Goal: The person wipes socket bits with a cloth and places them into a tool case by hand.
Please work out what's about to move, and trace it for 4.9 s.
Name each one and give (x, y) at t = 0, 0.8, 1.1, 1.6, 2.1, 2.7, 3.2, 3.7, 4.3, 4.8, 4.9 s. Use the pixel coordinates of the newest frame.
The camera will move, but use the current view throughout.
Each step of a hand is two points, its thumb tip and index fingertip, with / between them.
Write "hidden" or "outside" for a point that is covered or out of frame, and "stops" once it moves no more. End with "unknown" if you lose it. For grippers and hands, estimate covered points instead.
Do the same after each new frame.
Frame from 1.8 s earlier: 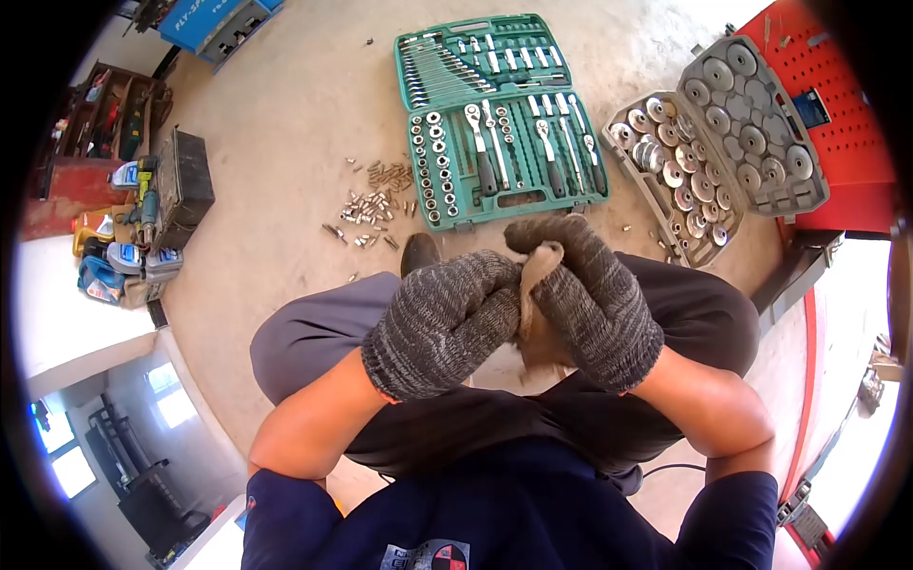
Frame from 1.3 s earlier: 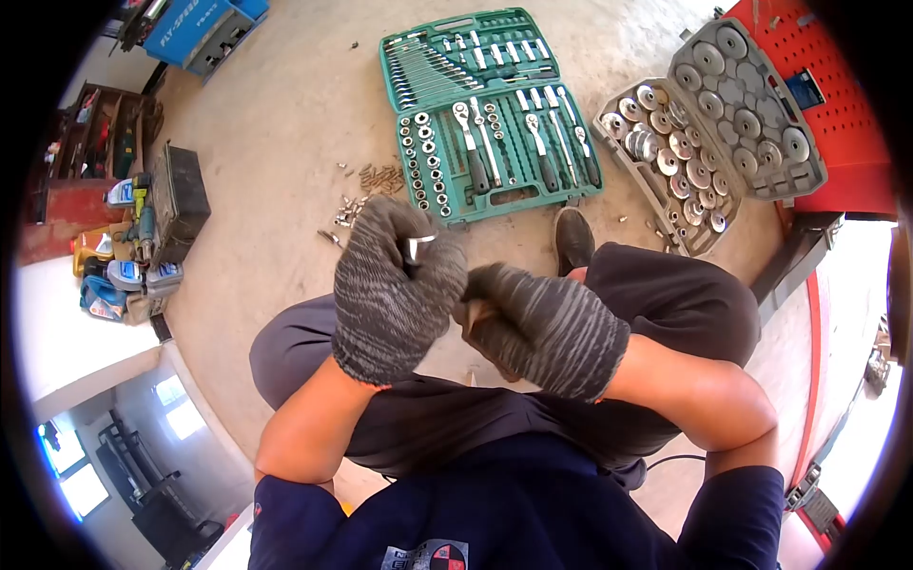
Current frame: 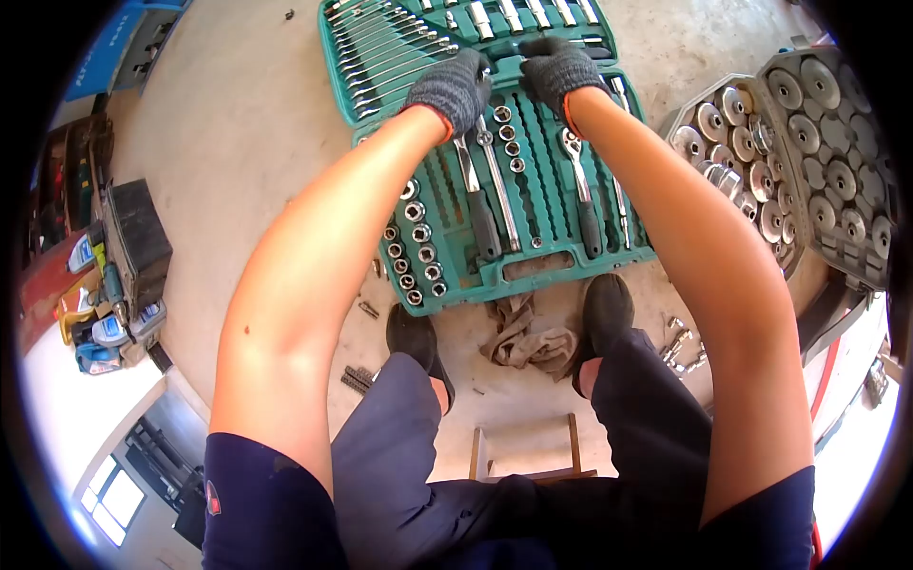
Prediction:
short chrome socket: (486, 73) (478, 87) (474, 86) (475, 91) (487, 99) stops
left hand: (492, 83)/(479, 67) (484, 93)/(477, 77) (476, 93)/(469, 78) (489, 100)/(480, 86) (497, 107)/(487, 89) (493, 93)/(486, 86) (366, 321)/(364, 309) (409, 403)/(409, 400) (401, 424)/(392, 419) (384, 377)/(382, 368) (391, 381)/(387, 372)
right hand: (525, 67)/(521, 51) (483, 126)/(485, 128) (491, 102)/(500, 111) (552, 279)/(531, 260) (508, 98)/(512, 89) (492, 85)/(524, 81) (635, 327)/(642, 327) (486, 566)/(489, 544) (509, 526)/(505, 497) (539, 516)/(529, 487) (544, 514)/(534, 485)

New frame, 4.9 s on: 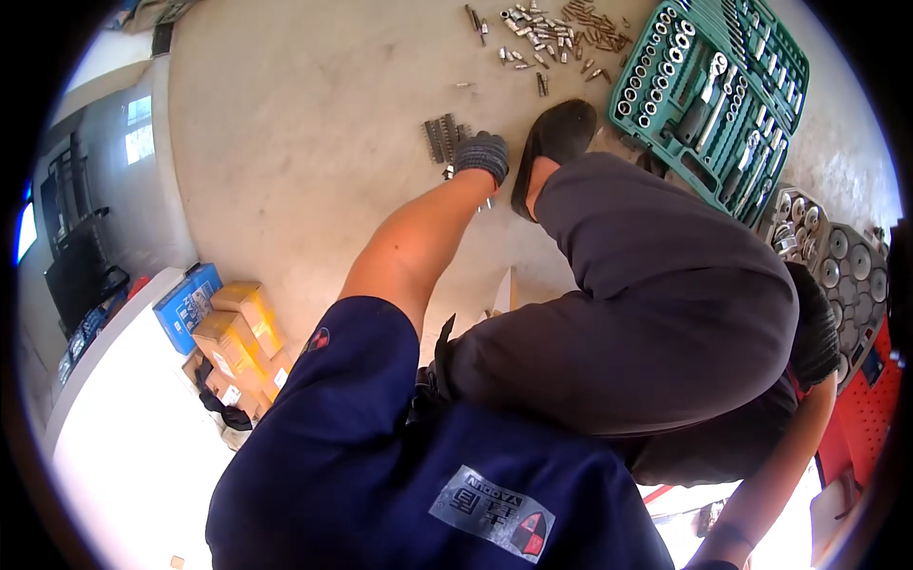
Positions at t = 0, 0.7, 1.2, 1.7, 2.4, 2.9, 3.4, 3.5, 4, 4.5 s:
left hand: (498, 159)/(492, 150) (467, 173)/(463, 170) (468, 169)/(463, 151) (480, 187)/(463, 175) (502, 194)/(485, 181) (513, 202)/(496, 196) (522, 45)/(500, 16) (535, 38)/(510, 4) (530, 30)/(511, 18) (524, 32)/(520, 24)
right hand: (781, 296)/(777, 271) (796, 309)/(794, 284) (803, 335)/(805, 311) (805, 352)/(807, 330) (812, 358)/(815, 334) (807, 334)/(805, 313) (809, 301)/(803, 287) (810, 295)/(804, 281) (814, 277)/(807, 256) (817, 276)/(811, 256)

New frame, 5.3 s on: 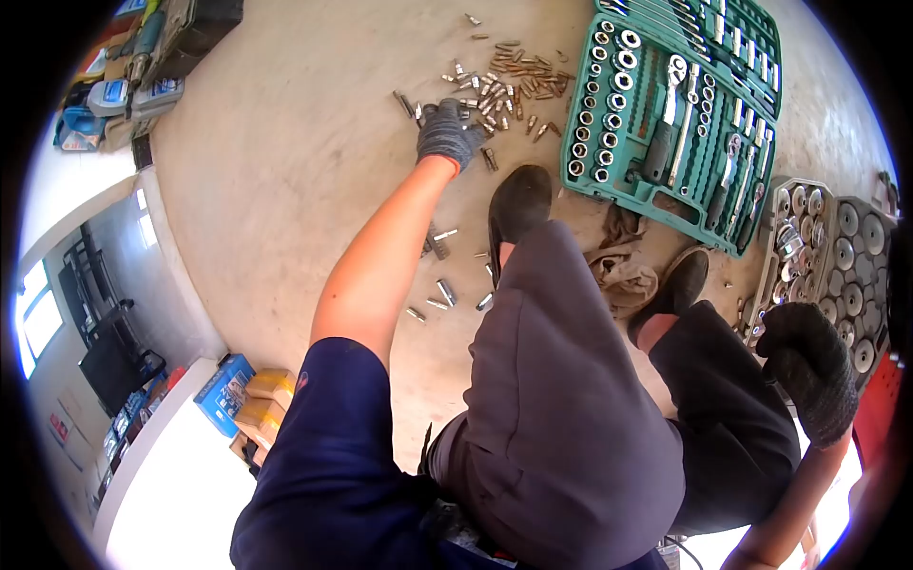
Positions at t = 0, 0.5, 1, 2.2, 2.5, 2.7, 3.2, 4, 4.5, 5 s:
brown cloth rag: (622, 265) (622, 265) (622, 265) (623, 259) (631, 265) (626, 250) (606, 256) (591, 252) (614, 247) (593, 238)
chrome bit socket: hidden hidden hidden (601, 248) (600, 233) (599, 234) hidden hidden (585, 221) (606, 228)
left hand: (478, 132)/(456, 113) (462, 115)/(452, 107) (481, 108)/(477, 85) (620, 237)/(619, 243) (598, 254)/(601, 236) (595, 252)/(605, 231) (580, 237)/(583, 228) (579, 242)/(588, 231) (576, 225)/(591, 207) (578, 226)/(592, 210)
right hand: (781, 354)/(778, 318) (777, 353)/(776, 322) (781, 346)/(778, 318) (613, 255)/(613, 252) (637, 252)/(626, 254) (608, 251)/(616, 248) (619, 250)/(618, 234) (603, 226)/(597, 221) (636, 225)/(621, 218) (596, 221)/(591, 216)

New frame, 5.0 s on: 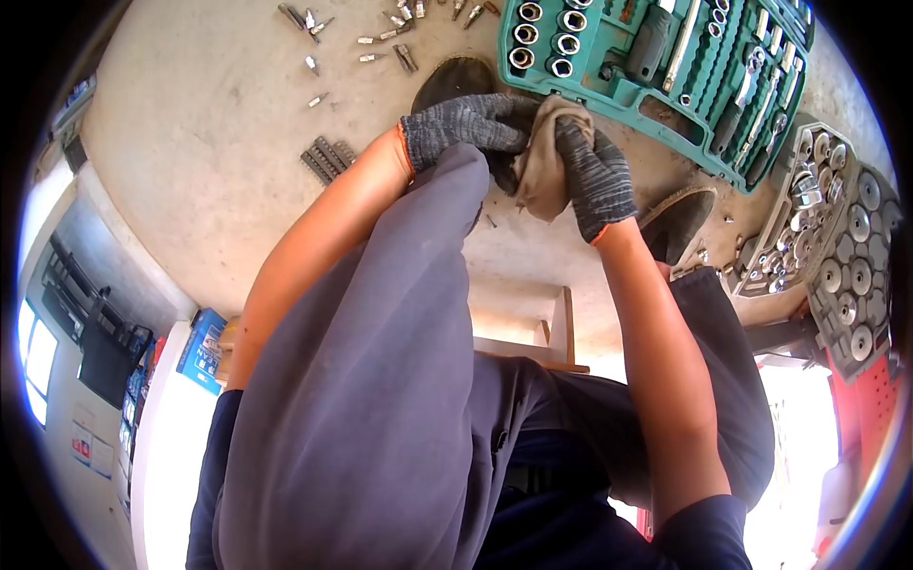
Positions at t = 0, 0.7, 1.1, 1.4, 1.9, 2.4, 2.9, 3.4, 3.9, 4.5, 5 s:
brown cloth rag: (545, 160) (629, 204) (720, 368) (689, 538) (505, 569) outside outside outside hidden outside outside
chrome bit socket: (564, 147) (623, 185) (759, 462) outside outside outside hidden hidden hidden hidden hidden
left hand: (526, 141)/(550, 116) (627, 215)/(650, 169) (728, 478)/(787, 444) outside outside unknown
right hand: (554, 132)/(550, 123) (641, 189)/(624, 166) (715, 458)/(722, 415) outside outside outside unknown

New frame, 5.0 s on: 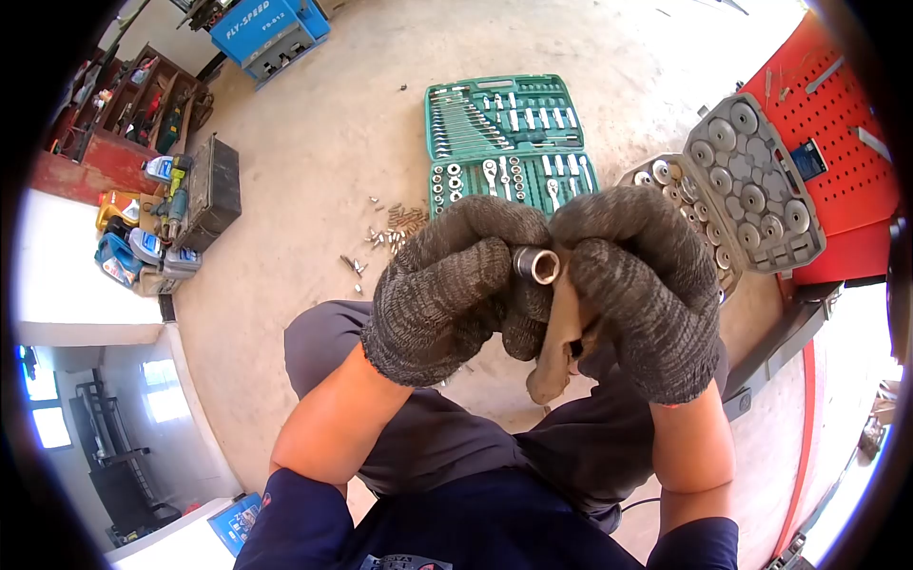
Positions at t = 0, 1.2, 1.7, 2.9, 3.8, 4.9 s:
brown cloth rag: (559, 331) (610, 247) (573, 249) (564, 311) (561, 335) (582, 333)
chrome bit socket: (538, 264) (553, 298) (543, 274) hidden hidden (562, 281)
left hand: (498, 249)/(526, 221) (533, 278)/(549, 229) (518, 270)/(528, 240) (519, 257)/(537, 242) (519, 267)/(527, 250) (531, 263)/(535, 239)
right hand: (579, 283)/(565, 232) (656, 280)/(663, 210) (597, 240)/(630, 163) (595, 264)/(582, 235) (559, 324)/(550, 260) (576, 321)/(583, 254)

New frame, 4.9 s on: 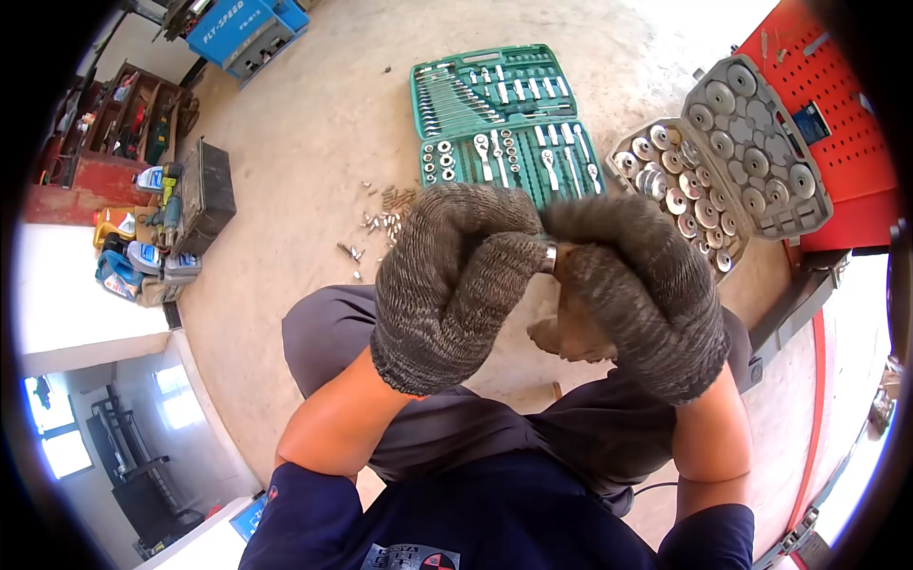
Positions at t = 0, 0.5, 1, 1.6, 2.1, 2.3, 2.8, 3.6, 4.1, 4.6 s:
brown cloth rag: (573, 316) (566, 305) (578, 302) (581, 275) (577, 285) (580, 290) (568, 317) (579, 324) (605, 269) (598, 251)
chrome bit socket: (548, 258) (572, 252) (575, 231) (572, 230) (570, 243) (576, 253) (568, 252) (556, 269) (507, 295) (531, 284)
left hand: (511, 240)/(515, 213) (545, 242)/(546, 235) (547, 236)/(551, 172) (543, 257)/(560, 204) (542, 263)/(554, 208) (541, 268)/(546, 210) (545, 280)/(547, 216) (518, 285)/(511, 232) (487, 245)/(511, 204) (497, 236)/(532, 233)
right hand: (567, 302)/(569, 225) (589, 292)/(602, 253) (591, 265)/(613, 241) (607, 266)/(620, 237) (604, 293)/(621, 240) (603, 280)/(632, 228) (599, 280)/(612, 235) (630, 278)/(616, 209) (649, 245)/(641, 165) (678, 238)/(655, 169)

